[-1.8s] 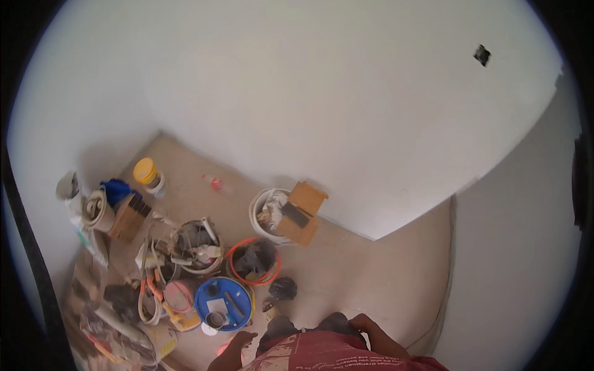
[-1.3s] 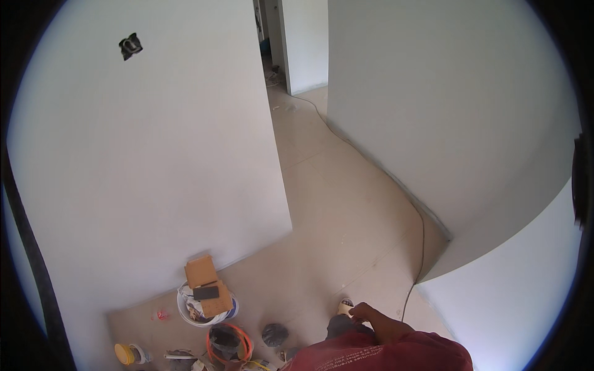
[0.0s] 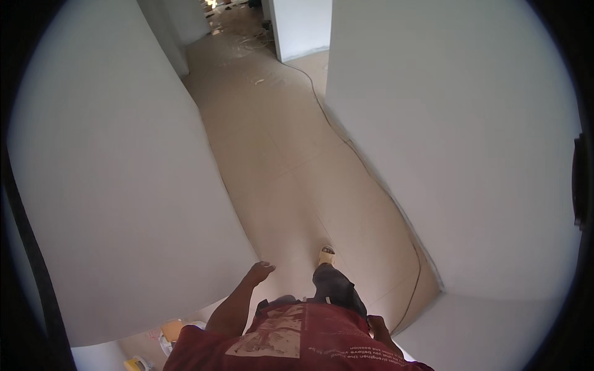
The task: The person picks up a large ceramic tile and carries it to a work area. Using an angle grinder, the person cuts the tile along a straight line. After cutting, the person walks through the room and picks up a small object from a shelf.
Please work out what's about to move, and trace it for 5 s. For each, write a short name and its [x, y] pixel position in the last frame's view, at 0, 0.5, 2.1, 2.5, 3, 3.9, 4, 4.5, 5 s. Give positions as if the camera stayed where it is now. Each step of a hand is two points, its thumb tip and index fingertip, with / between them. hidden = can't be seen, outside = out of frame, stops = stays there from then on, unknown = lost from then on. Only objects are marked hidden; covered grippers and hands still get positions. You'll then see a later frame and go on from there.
left hand: [274, 267]/[267, 264] [268, 247]/[269, 255] [217, 102]/[215, 110] [221, 93]/[222, 100] [216, 79]/[217, 81] [204, 63]/[203, 66] [208, 59]/[208, 63] [208, 55]/[208, 57] [201, 57]/[200, 59]
right hand: [365, 318]/[364, 319] [363, 184]/[363, 187] [289, 88]/[291, 88] [278, 72]/[280, 74] [248, 49]/[249, 51] [245, 51]/[246, 54] [247, 49]/[249, 51] [247, 38]/[248, 39] [243, 36]/[245, 38]

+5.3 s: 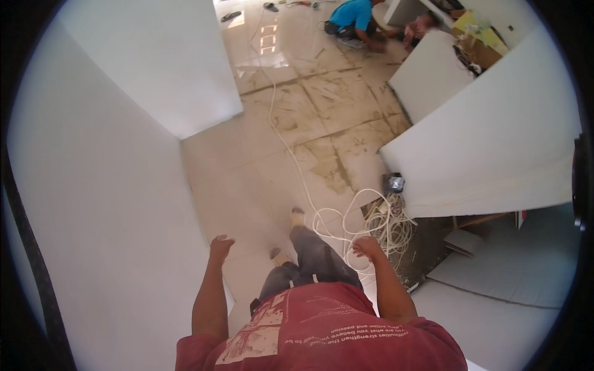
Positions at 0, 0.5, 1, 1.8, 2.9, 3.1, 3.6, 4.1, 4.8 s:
left hand: [230, 240]/[228, 240] [237, 249]/[236, 252] [228, 153]/[224, 152] [251, 117]/[250, 118] [244, 73]/[243, 77] [245, 72]/[244, 77] [270, 17]/[268, 19] [277, 24]/[274, 27] [289, 3]/[288, 6]
right hand: [353, 243]/[351, 246] [346, 211]/[347, 214] [332, 155]/[335, 158] [338, 140]/[339, 144] [348, 58]/[347, 59] [340, 96]/[341, 99] [336, 41]/[334, 41] [340, 26]/[340, 26] [343, 17]/[343, 18]

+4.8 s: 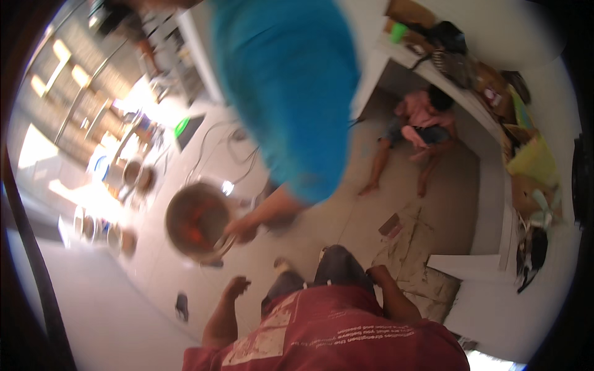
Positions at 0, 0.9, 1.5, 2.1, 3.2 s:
brown sandpaper sheet: hidden [418, 49] [416, 48] [433, 45] [301, 101]
left hand: [246, 281]/[247, 281] [287, 196]/[288, 196] [285, 128]/[285, 131] [303, 181]/[298, 182] [302, 115]/[298, 117]
right hand: [367, 276]/[368, 277] [403, 102]/[405, 103] [411, 61]/[415, 55] [441, 51]/[440, 51] [296, 104]/[294, 112]

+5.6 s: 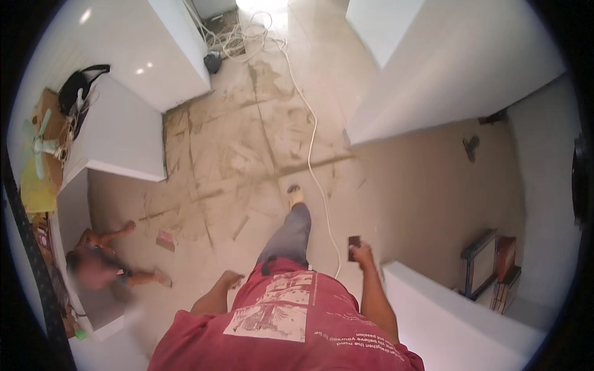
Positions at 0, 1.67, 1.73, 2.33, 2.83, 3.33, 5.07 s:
brown sandpaper sheet: [354, 248] [362, 38] [362, 39] outside outside outside outside
left hand: [243, 270]/[240, 273] outside outside outside outside outside outside
right hand: [351, 245]/[353, 241] [360, 38]/[362, 41] [359, 37]/[361, 40] outside outside outside outside

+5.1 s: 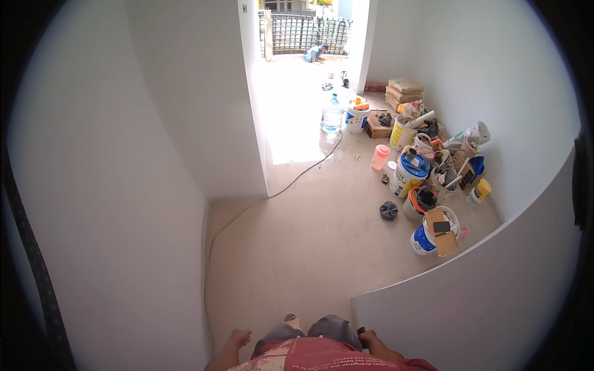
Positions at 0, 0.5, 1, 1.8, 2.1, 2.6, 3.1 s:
brown sandpaper sheet: [362, 335] [356, 270] [356, 202] [331, 133] [321, 110] [330, 120] [331, 94]
left hand: [255, 334]/[254, 335] [261, 247]/[260, 251] [273, 219]/[271, 224] [278, 150]/[275, 153] [279, 136]/[277, 138] [280, 106]/[279, 108] [286, 102]/[284, 103]
right hand: [358, 338]/[362, 339] [350, 274]/[353, 275] [352, 199]/[353, 202] [330, 132]/[333, 135] [321, 109]/[322, 112] [327, 119]/[329, 123] [330, 94]/[331, 95]

